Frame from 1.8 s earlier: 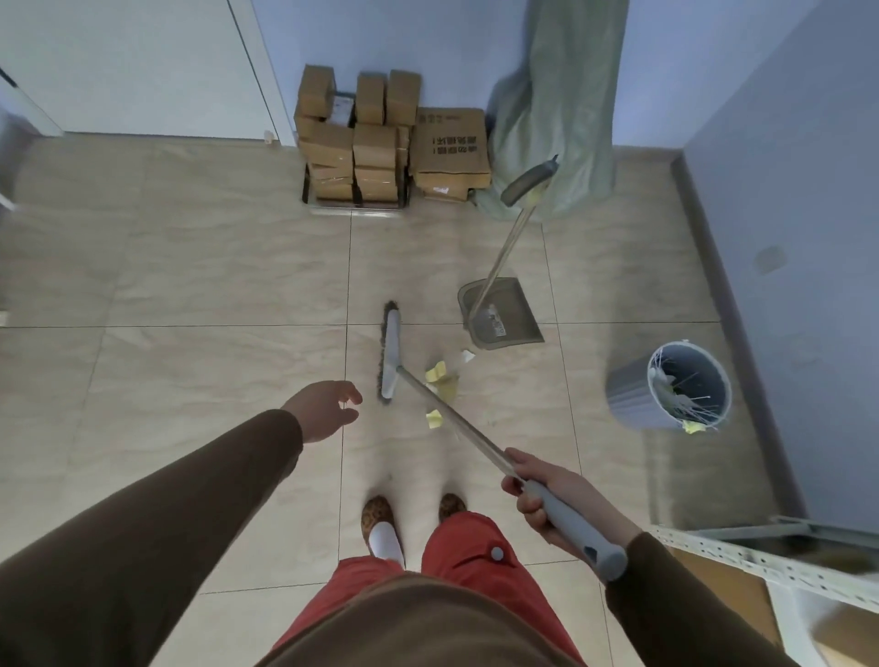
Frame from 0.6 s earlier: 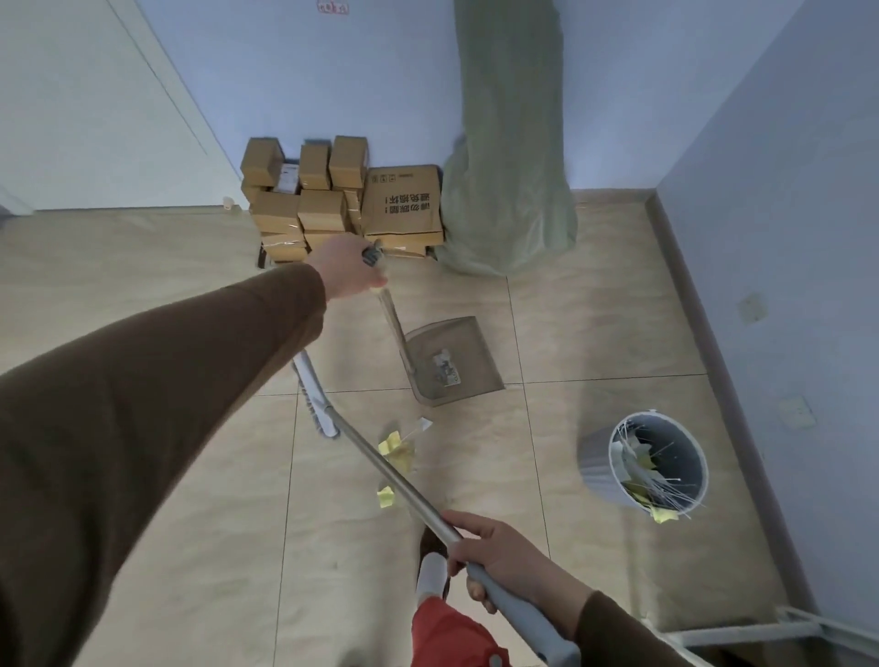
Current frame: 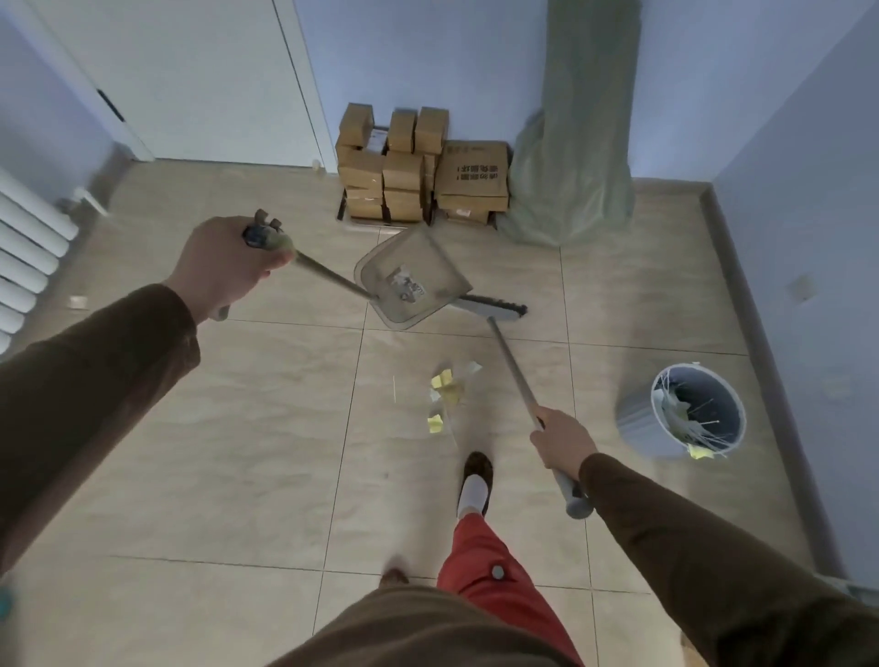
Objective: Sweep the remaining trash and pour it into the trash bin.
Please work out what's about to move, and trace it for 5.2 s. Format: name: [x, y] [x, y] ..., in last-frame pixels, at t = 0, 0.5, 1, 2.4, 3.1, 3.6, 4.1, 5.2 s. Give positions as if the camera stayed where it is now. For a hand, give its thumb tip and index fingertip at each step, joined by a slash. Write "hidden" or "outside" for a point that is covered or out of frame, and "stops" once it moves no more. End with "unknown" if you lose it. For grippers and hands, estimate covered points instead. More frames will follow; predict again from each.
grey broom with metal handle: [514, 367] [531, 406] [515, 414] [470, 506] [460, 492] [462, 497] [393, 520] [20, 620]
long-handled translucent dustpan: [408, 279] [373, 495] [412, 469] [391, 512] [364, 523] [366, 530] [284, 617] outside
yellow and white paper scraps: [444, 395] [444, 395] [444, 395] [444, 395] [444, 395] [357, 541] [274, 634] outside
left hand: [294, 249]/[275, 259] [292, 442]/[273, 447] [339, 421]/[325, 435] [330, 475]/[316, 477] [301, 479]/[287, 489] [254, 531]/[260, 526] outside/[119, 663] outside
right hand: [537, 433]/[532, 408] [546, 463]/[545, 433] [534, 451]/[526, 440] [508, 569]/[494, 555] [489, 539]/[478, 531] [524, 547]/[510, 520] [444, 563]/[435, 535] [83, 645]/[92, 629]

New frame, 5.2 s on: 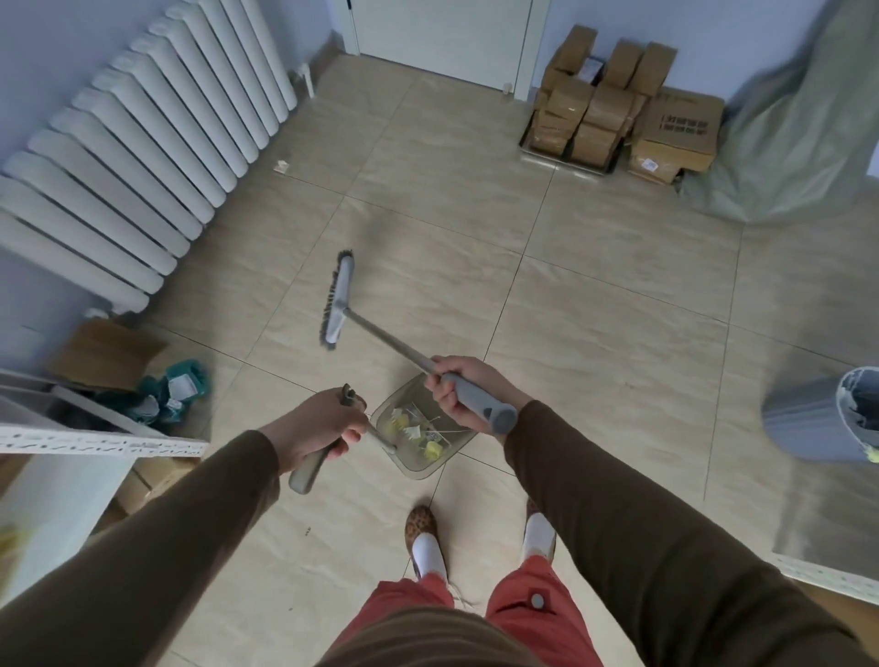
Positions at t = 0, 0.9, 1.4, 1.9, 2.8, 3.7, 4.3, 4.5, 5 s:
grey broom with metal handle: [391, 341] [488, 333] [631, 373] [685, 342] [645, 424] outside outside outside outside
long-handled translucent dustpan: [419, 429] [429, 397] [498, 389] [561, 379] [576, 400] outside outside outside outside
yellow and white paper scraps: [415, 432] [420, 391] [527, 388] [641, 368] [677, 418] outside outside outside outside
left hand: [354, 435]/[358, 425] [364, 398]/[370, 397] [445, 368]/[444, 372] [517, 341]/[510, 347] [560, 336]/[533, 336] [860, 315]/[875, 301] outside outside [868, 386]/outside
right hand: [433, 374]/[431, 369] [524, 346]/[514, 350] [675, 407]/[671, 410] [701, 381]/[692, 371] [682, 472]/[660, 461] outside outside outside outside

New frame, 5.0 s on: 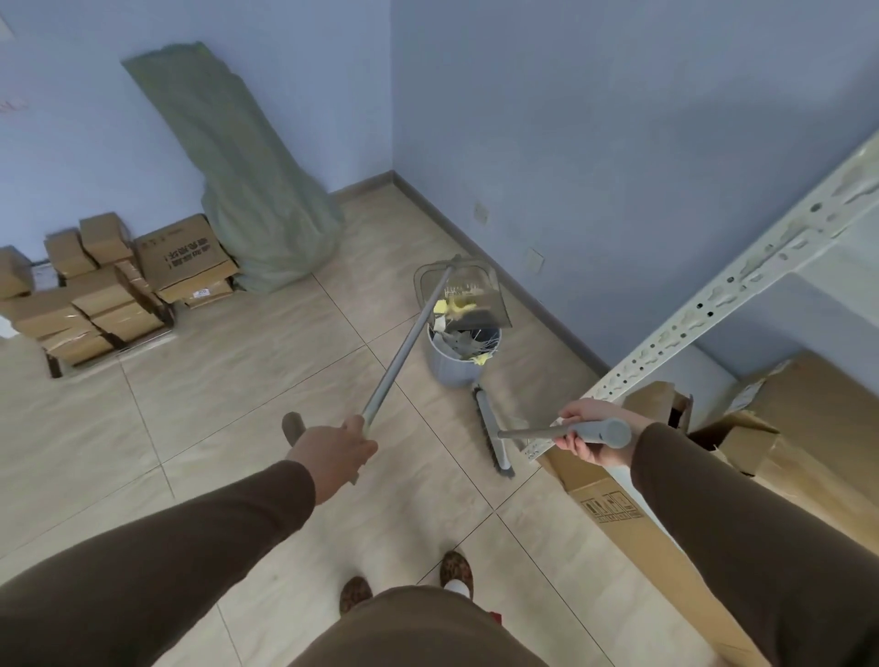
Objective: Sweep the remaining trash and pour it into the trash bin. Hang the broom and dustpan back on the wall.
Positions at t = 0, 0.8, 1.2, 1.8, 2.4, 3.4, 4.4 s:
grey broom with metal handle: [530, 433] [457, 421] [391, 355] [412, 147] outside outside outside
long-handled translucent dustpan: [459, 292] [405, 242] [290, 277] [346, 220] [347, 127] outside outside
yellow and white paper scraps: [453, 307] [455, 340] [455, 340] [455, 340] hidden hidden hidden
left hand: [326, 461]/[353, 442] [301, 403]/[321, 388] [260, 321]/[269, 305] [289, 149]/[284, 142] outside outside outside
right hand: [560, 420]/[558, 427] [498, 403]/[496, 415] [441, 343]/[438, 353] [435, 164]/[432, 169] outside outside outside

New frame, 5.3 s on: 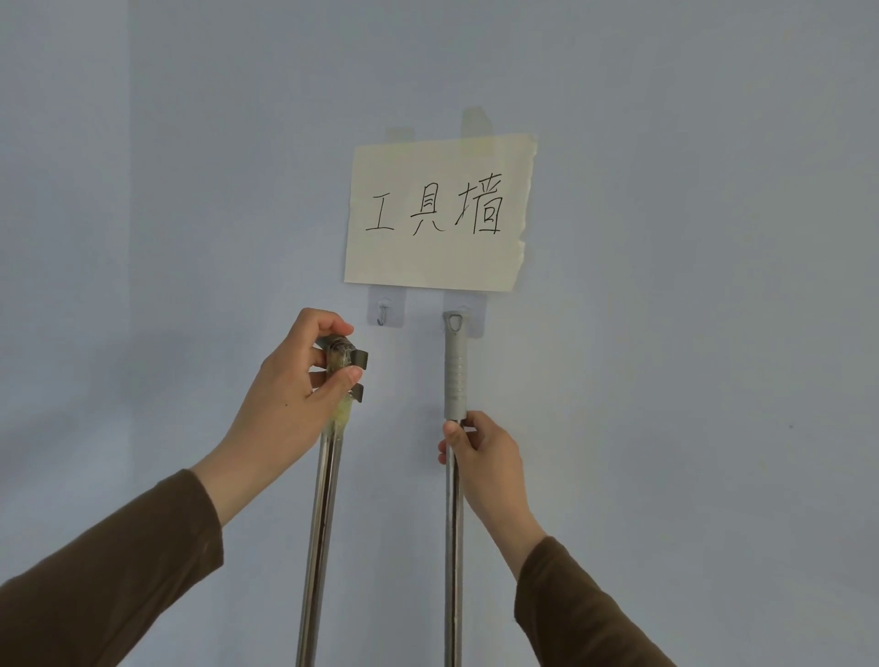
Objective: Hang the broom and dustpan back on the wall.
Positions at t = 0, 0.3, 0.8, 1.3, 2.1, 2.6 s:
grey broom with metal handle: [455, 536] [449, 542] [421, 522] stops
long-handled translucent dustpan: [319, 543] [314, 550] [310, 547] [331, 530] [337, 534] [344, 555]
left hand: [356, 367]/[350, 332] [348, 368]/[342, 334] [349, 345]/[332, 308] [409, 325]/[387, 267] [378, 397]/[374, 390] [393, 427]/[388, 405]
right hand: [451, 419]/[446, 426] [457, 426]/[450, 438] [426, 451]/[460, 463] [346, 449]/[361, 434] [349, 460]/[360, 453] [362, 475]/[376, 458]

